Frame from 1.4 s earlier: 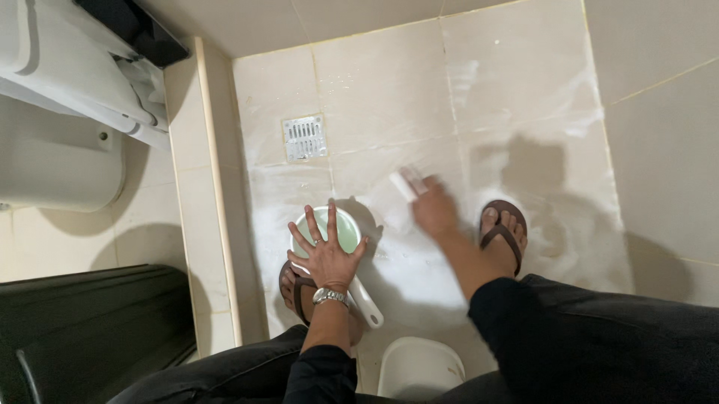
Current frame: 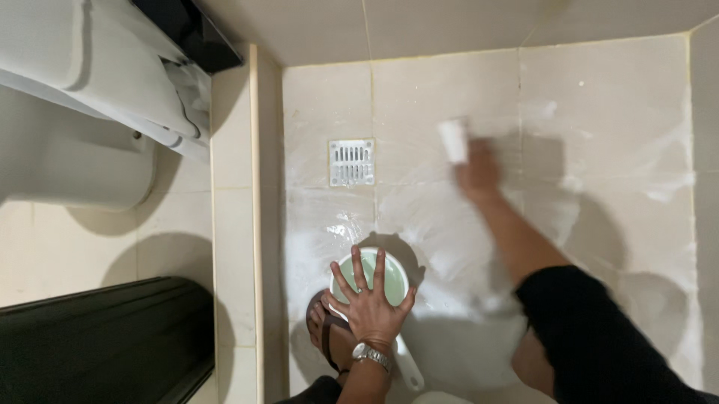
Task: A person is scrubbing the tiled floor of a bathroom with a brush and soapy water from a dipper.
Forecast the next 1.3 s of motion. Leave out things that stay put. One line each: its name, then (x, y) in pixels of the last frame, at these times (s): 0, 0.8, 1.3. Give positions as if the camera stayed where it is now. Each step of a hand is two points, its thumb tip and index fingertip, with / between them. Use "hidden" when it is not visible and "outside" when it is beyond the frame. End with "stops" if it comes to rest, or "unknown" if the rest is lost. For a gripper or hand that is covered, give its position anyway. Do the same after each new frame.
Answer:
white scrub brush: (454, 141) (664, 176) (407, 230)
right hand: (461, 166)/(471, 129) (632, 185)/(698, 162) (420, 244)/(398, 219)

